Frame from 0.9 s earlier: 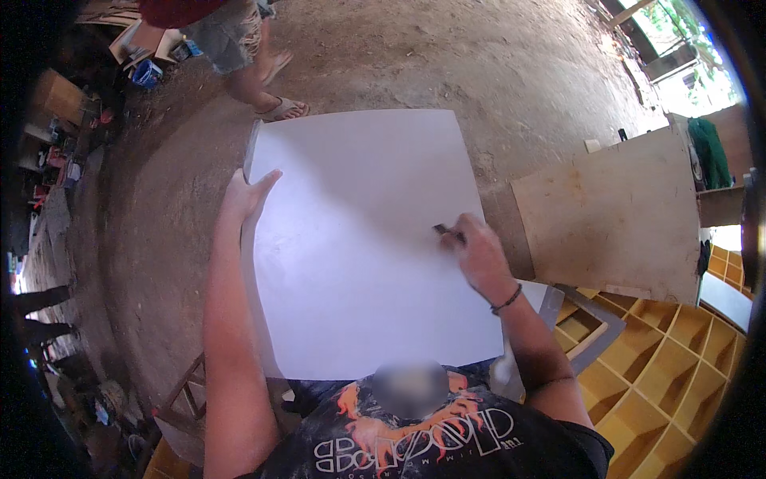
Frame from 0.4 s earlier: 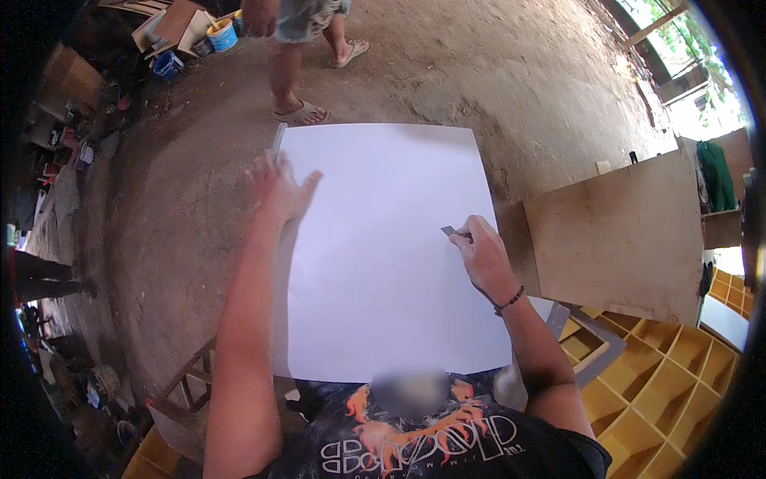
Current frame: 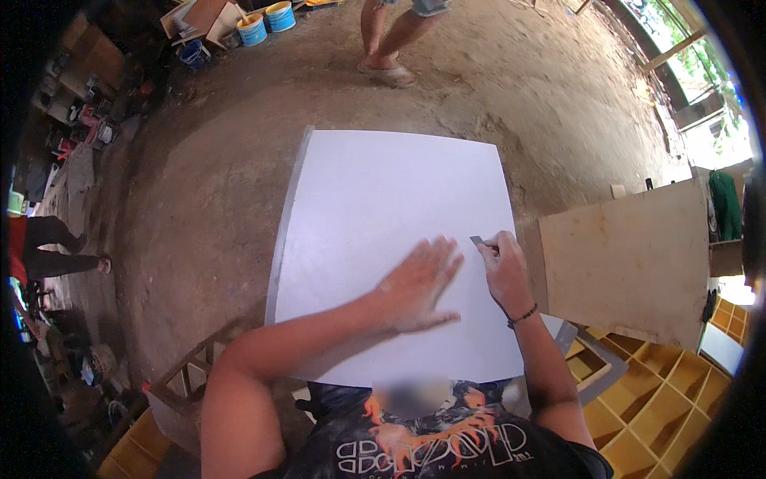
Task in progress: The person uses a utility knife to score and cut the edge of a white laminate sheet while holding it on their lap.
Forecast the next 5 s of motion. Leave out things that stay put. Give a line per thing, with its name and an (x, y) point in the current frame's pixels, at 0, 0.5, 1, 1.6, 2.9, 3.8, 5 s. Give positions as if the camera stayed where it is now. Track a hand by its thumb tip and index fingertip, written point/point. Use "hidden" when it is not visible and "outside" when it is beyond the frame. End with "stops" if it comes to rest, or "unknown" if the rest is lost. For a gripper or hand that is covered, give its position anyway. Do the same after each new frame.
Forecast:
white laminated board: (399, 249) (401, 247) (409, 249) (407, 247) (410, 247) (391, 253) (380, 245)
small utility knife blade: (481, 243) (484, 242) (480, 242) (475, 242) (510, 228) (464, 238) (369, 207)
left hand: (452, 305)/(451, 245) (334, 181)/(299, 155) (338, 162)/(306, 138) (393, 154)/(366, 128) (346, 363)/(337, 309) (279, 288)/(273, 292) (280, 293)/(278, 298)
right hand: (482, 248)/(492, 250) (486, 245)/(495, 248) (481, 246)/(491, 249) (476, 245)/(487, 247) (510, 232)/(513, 234) (470, 240)/(477, 240) (367, 217)/(376, 216)

